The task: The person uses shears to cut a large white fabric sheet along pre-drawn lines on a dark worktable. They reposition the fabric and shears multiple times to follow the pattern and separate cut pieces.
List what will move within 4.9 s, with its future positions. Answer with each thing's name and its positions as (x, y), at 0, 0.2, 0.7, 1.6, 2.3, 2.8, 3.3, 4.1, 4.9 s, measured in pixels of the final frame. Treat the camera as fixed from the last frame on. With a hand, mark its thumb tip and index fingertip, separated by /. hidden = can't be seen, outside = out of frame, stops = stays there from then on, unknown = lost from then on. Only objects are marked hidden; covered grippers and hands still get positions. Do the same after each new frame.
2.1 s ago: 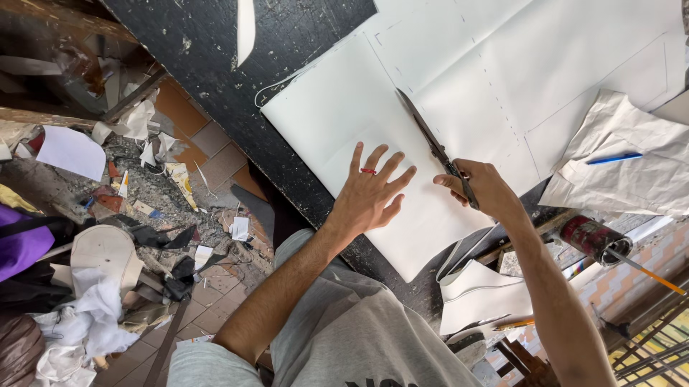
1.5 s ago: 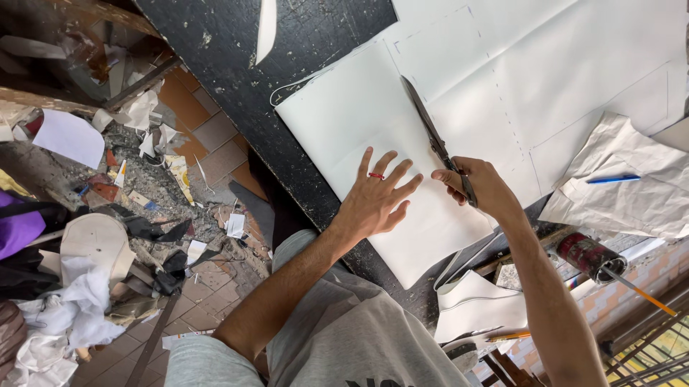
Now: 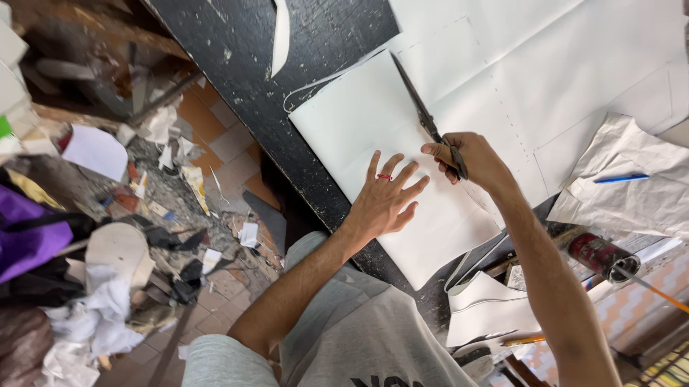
large metal shears: (431, 125) (448, 163) (479, 293) (486, 297) (486, 297) (492, 286) (465, 279) (469, 272) (432, 270)
cut white fabric panel: (384, 156) (384, 156) (384, 156) (384, 180) (495, 379) (488, 333) stops
large white fabric sheet: (533, 75) (533, 75) (533, 75) (533, 75) (533, 75) (533, 75) (533, 75) (533, 75) outside
left hand: (414, 208)/(424, 180) (411, 208)/(424, 178) (358, 247)/(376, 226) (382, 235)/(387, 230) (419, 341)/(418, 321) (372, 196)/(370, 187) (380, 120)/(391, 110) (381, 58)/(378, 36) (370, 70)/(389, 57)
right hand: (420, 148)/(443, 166) (436, 185)/(453, 205) (448, 297)/(450, 318) (417, 274)/(419, 266) outside (440, 285)/(454, 281) (435, 300)/(453, 297) (423, 290)/(453, 298) (392, 246)/(377, 246)

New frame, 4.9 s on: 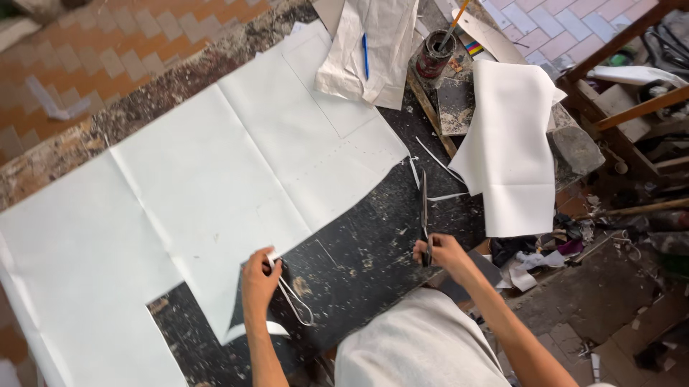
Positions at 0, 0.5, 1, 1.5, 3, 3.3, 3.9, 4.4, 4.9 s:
large metal shears: (424, 220) (375, 287) (336, 309) (297, 297) (283, 292) (283, 294) (281, 293) (287, 298) (285, 301)
large white fabric sheet: (183, 204) (165, 183) (161, 194) (164, 239) (170, 239) stops
left hand: (279, 264)/(271, 251) (281, 263)/(276, 256) (283, 266)/(279, 255) (287, 268)/(280, 258) (292, 268)/(284, 259) (290, 269)/(283, 260) (290, 268)/(282, 260) (284, 265)/(280, 256) (277, 272)/(276, 263)
right hand: (416, 241)/(417, 252) (378, 295)/(385, 314) (342, 319)/(352, 338) (315, 307)/(328, 327) (299, 304)/(312, 323) (297, 307)/(310, 326) (300, 303)/(308, 325) (308, 310)/(314, 332) (307, 315)/(313, 338)

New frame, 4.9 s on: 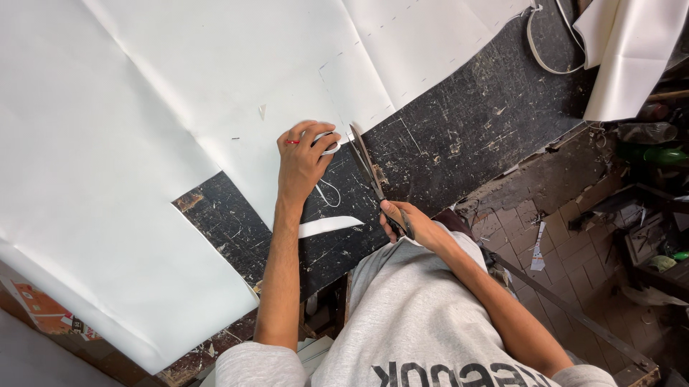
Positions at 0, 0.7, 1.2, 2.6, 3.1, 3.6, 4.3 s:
large metal shears: (378, 188) (369, 172) (368, 170) (362, 151) (358, 142) (352, 138) (510, 164)
large white fabric sheet: (199, 102) (192, 108) (192, 109) (189, 110) (187, 108) (170, 88) outside
left hand: (336, 153)/(337, 141) (338, 150)/(341, 137) (337, 149)/(341, 135) (340, 149)/(340, 132) (340, 149)/(339, 133) (337, 146)/(336, 129) (343, 151)/(355, 122)
right hand: (384, 202)/(383, 225) (369, 185)/(372, 208) (364, 190)/(374, 210) (360, 170)/(371, 193) (353, 163)/(365, 185) (344, 159)/(359, 182) (512, 168)/(501, 194)

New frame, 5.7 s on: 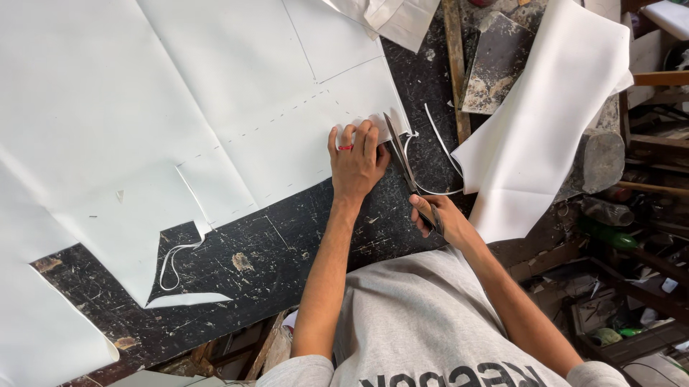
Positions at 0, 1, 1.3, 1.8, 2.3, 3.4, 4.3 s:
large metal shears: (411, 180) (417, 178) (418, 178) (419, 175) (460, 143) (449, 71) (450, 78)
left hand: (380, 146)/(374, 128) (386, 146)/(380, 140) (384, 145)/(382, 139) (380, 144)/(383, 139) (385, 137)/(379, 130) (378, 134)/(384, 120) (385, 130)/(386, 119)
right hand: (413, 196)/(417, 223) (413, 198)/(429, 219) (413, 201)/(432, 221) (414, 197)/(433, 216) (475, 156)/(490, 172) (469, 82)/(510, 61) (471, 88)/(478, 83)

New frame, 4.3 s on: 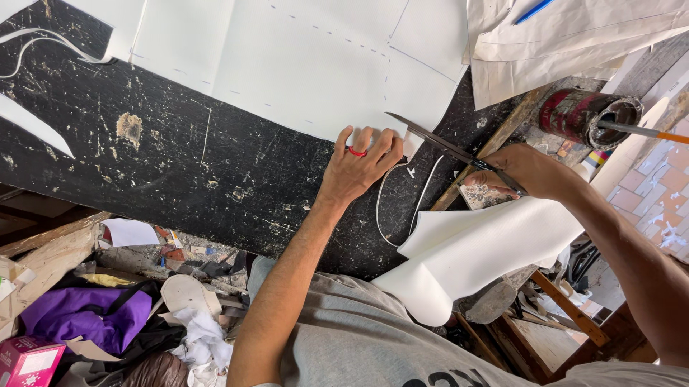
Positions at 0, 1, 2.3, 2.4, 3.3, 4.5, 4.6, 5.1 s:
large metal shears: (465, 158) (444, 170) (426, 180) (425, 182) (396, 165) (381, 152) (381, 151) (416, 164)
left hand: (383, 147)/(395, 140) (384, 146)/(395, 140) (365, 150)/(369, 144) (364, 150)/(369, 144) (370, 153)/(373, 144) stops
right hand: (473, 180)/(477, 181) (454, 186)/(469, 211) (432, 202)/(437, 220) (430, 201)/(437, 222) (400, 186)/(389, 213) (375, 169)/(363, 197) (371, 169)/(365, 196) (441, 184)/(414, 209)

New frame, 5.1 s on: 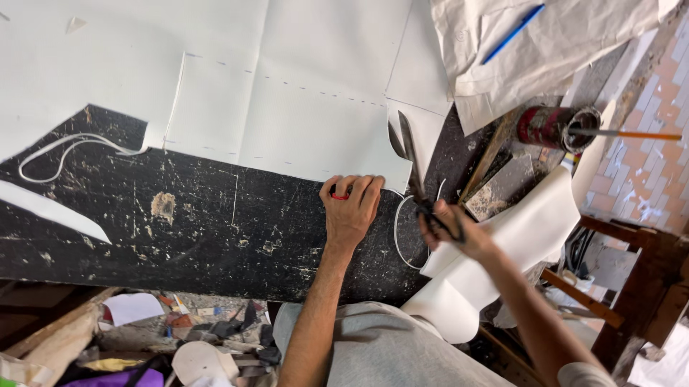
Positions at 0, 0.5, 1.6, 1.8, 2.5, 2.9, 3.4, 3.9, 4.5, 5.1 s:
large metal shears: (420, 191) (455, 136) (446, 114) (444, 114) (429, 109) (416, 103) (404, 97) (392, 94) (372, 91) (352, 86)
left hand: (381, 188)/(380, 179) (380, 193)/(385, 183) (382, 191)/(388, 182) (382, 192)/(388, 182) (387, 191)/(392, 182) (390, 188)/(393, 181) (392, 190)/(397, 181) (395, 191)/(401, 180) (398, 193)/(402, 181) (404, 195)/(402, 183)
right hand: (447, 205)/(426, 231) (472, 147)/(487, 168) (464, 140)/(483, 144) (460, 141)/(490, 143) (449, 135)/(454, 135) (432, 132)/(453, 132) (418, 127)/(454, 126) (408, 126)/(431, 129) (384, 121)/(413, 128) (365, 117)/(401, 120)

